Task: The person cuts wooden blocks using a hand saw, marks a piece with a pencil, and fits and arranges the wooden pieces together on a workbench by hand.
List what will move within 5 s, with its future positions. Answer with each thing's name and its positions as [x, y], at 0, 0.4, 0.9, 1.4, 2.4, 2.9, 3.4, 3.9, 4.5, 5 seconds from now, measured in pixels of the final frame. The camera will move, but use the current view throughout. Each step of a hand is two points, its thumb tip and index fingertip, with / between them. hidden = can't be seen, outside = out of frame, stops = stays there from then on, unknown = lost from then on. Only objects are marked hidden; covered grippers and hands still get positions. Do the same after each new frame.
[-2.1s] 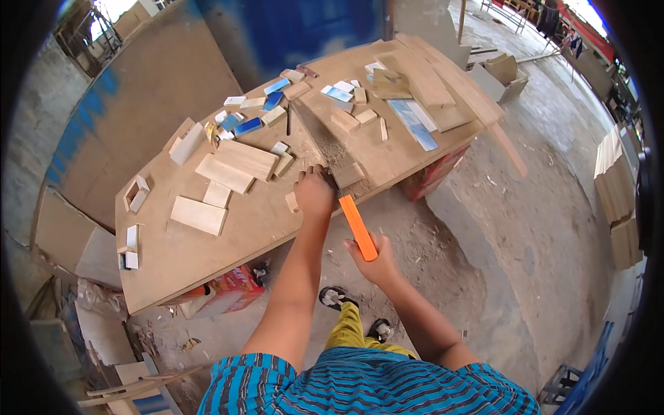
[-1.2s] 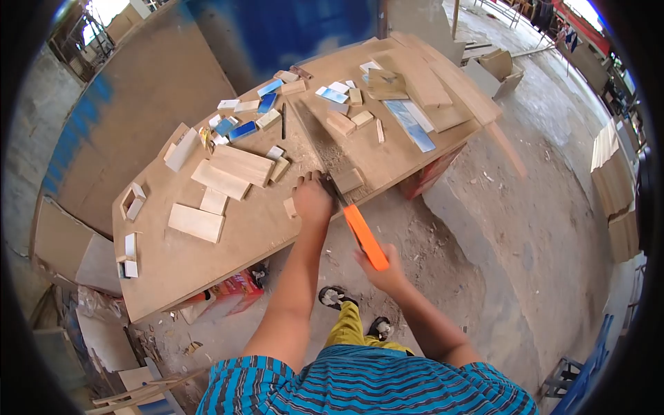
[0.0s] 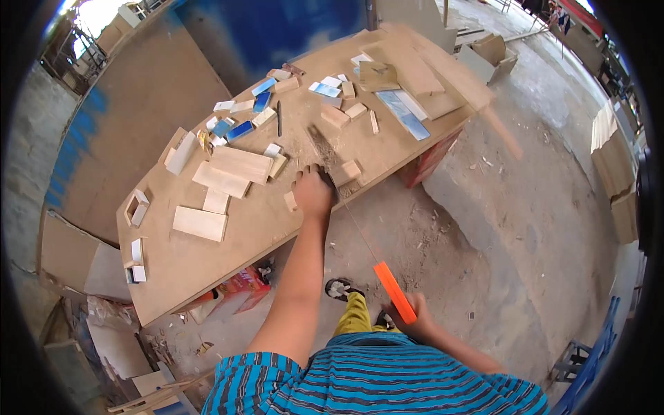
hand saw with orange handle: [368, 249] [342, 202] [340, 175] [387, 134] [404, 56] stops
long wooden block: [307, 192] [306, 191] [310, 194] [309, 194] [305, 139] stops
short wooden block: [350, 170] [345, 170] [349, 163] [349, 163] [353, 144] [367, 146] [343, 153] [325, 130] [321, 131] [356, 139]
short wooden block: [334, 116] [334, 116] [334, 116] [334, 116] [334, 116] [334, 116] [334, 116] [335, 117] [350, 140] [346, 156]
left hand: [322, 172]/[318, 171] [319, 171]/[316, 172] [330, 175]/[324, 176] [342, 191]/[332, 175] [345, 150]/[343, 126] [335, 133]/[328, 127] [330, 164]/[326, 159] [333, 141]/[326, 134] [316, 142]/[309, 138] [351, 146]/[340, 141]
right hand: [384, 303]/[395, 309] [364, 264]/[372, 265] [359, 225]/[368, 229] [408, 199]/[420, 196] [436, 81]/[429, 73] [377, 119]/[361, 102] [360, 164]/[342, 148] [344, 121]/[331, 99] [352, 143]/[338, 116] [367, 146]/[347, 129]

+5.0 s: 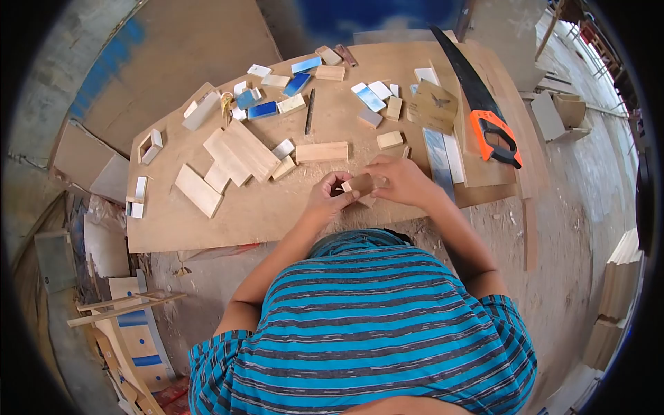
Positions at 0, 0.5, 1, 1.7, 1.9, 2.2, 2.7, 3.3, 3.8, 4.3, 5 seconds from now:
left hand: [358, 193]/[352, 179] [358, 200]/[357, 181] [363, 204]/[362, 163] [357, 206]/[375, 167] [357, 201]/[375, 166] [362, 191]/[372, 170] [363, 191]/[356, 174] [363, 187]/[352, 179] [363, 186]/[351, 181] [346, 188]/[340, 186] [349, 185]/[346, 165]
right hand: [376, 199]/[364, 171] [388, 179]/[374, 161] [387, 176]/[373, 170] [385, 176]/[374, 172] [385, 177]/[375, 172] [387, 174]/[382, 162] [367, 213]/[384, 171] [366, 211]/[384, 172] [364, 210]/[383, 172] [370, 208]/[375, 169] [371, 209]/[379, 170]

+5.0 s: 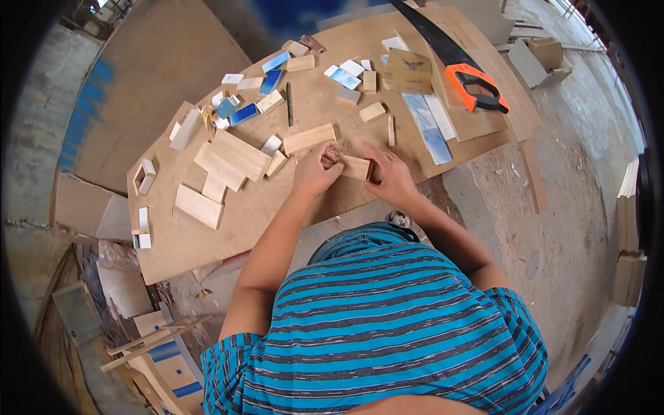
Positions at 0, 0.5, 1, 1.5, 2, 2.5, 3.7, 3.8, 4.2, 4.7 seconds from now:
black pencil: [289, 105] [289, 105] [289, 105] [289, 105] [304, 106] [398, 144] [387, 169] [386, 171] [388, 203] [396, 141]
short wooden block: [354, 167] [358, 167] [355, 169] [354, 170] [355, 169] [356, 169] [357, 171] [357, 170] [357, 170] [289, 164]
left hand: [341, 164]/[335, 146] [344, 171]/[359, 159] [347, 180]/[356, 161] [350, 183]/[356, 159] [350, 182]/[357, 157] [348, 183]/[357, 160] [352, 182]/[357, 159] [352, 182]/[357, 159] [351, 181]/[357, 159] [294, 172]/[286, 154]
right hand: [369, 183]/[367, 142] [373, 184]/[377, 140] [373, 182]/[368, 138] [302, 106]/[294, 108] [309, 104]/[309, 102] [396, 145]/[397, 143] [381, 172]/[384, 165] [379, 174]/[382, 166] [387, 202]/[384, 202] [388, 144]/[391, 144]

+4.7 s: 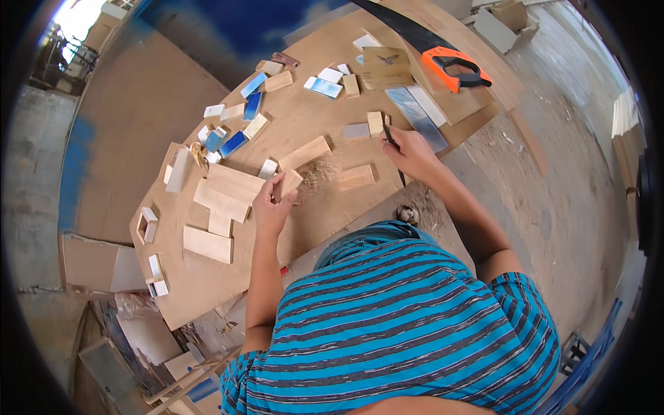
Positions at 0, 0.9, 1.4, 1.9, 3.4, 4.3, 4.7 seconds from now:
hand saw with orange handle: [424, 39] [424, 39] [426, 38] [443, 46] [411, 274] [408, 273] [398, 260]
black pencil: [390, 139] [330, 139] stops
short wooden block: [356, 177] [358, 175] [362, 175] [355, 183] [359, 192] stops
short wooden block: [289, 185] [292, 213] stops
left hand: [296, 192]/[284, 176] [366, 189]/[356, 159] [370, 185]/[362, 165] [362, 189]/[348, 174] [354, 184]/[349, 180] [357, 186]/[348, 179] [360, 187]/[350, 181]
right hand: [384, 144]/[387, 143] [411, 81]/[404, 62] [467, 85]/[451, 70] [475, 100]/[478, 90] [414, 333]/[425, 326] [403, 337]/[415, 331] [393, 324]/[404, 320]

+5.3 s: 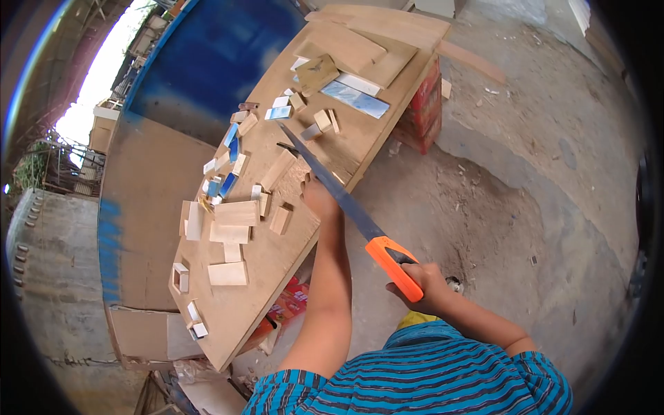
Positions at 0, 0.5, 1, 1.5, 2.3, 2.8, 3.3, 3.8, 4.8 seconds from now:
hand saw with orange handle: [356, 214] [354, 213] [359, 217] [343, 199] [362, 211] [345, 194] [335, 187] [357, 208] [354, 211]
right hand: [386, 290]/[398, 281] [386, 287]/[396, 279] [392, 291]/[403, 283] [378, 267]/[385, 259] [399, 276]/[405, 268] [382, 260]/[386, 250] [368, 252]/[373, 244] [394, 281]/[399, 271] [389, 275]/[394, 269]

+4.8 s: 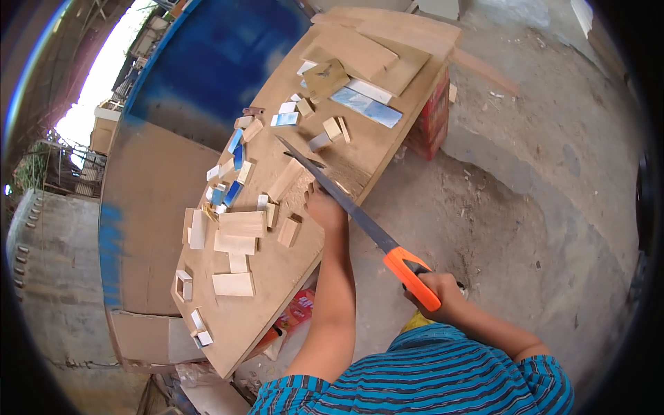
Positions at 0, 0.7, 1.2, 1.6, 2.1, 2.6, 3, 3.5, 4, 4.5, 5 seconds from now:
hand saw with orange handle: [368, 226] [329, 187] [343, 212] [352, 208] [338, 194] [333, 191] [360, 217] [346, 203] [329, 186] [341, 198] [350, 209]
right hand: [403, 291]/[408, 285] [366, 246]/[371, 239] [375, 286]/[381, 279] [389, 277]/[394, 267] [376, 260]/[380, 253] [370, 260]/[375, 254] [396, 284]/[399, 277] [382, 274]/[386, 268] [357, 249]/[359, 239] [375, 261]/[379, 257] [388, 274]/[393, 269]

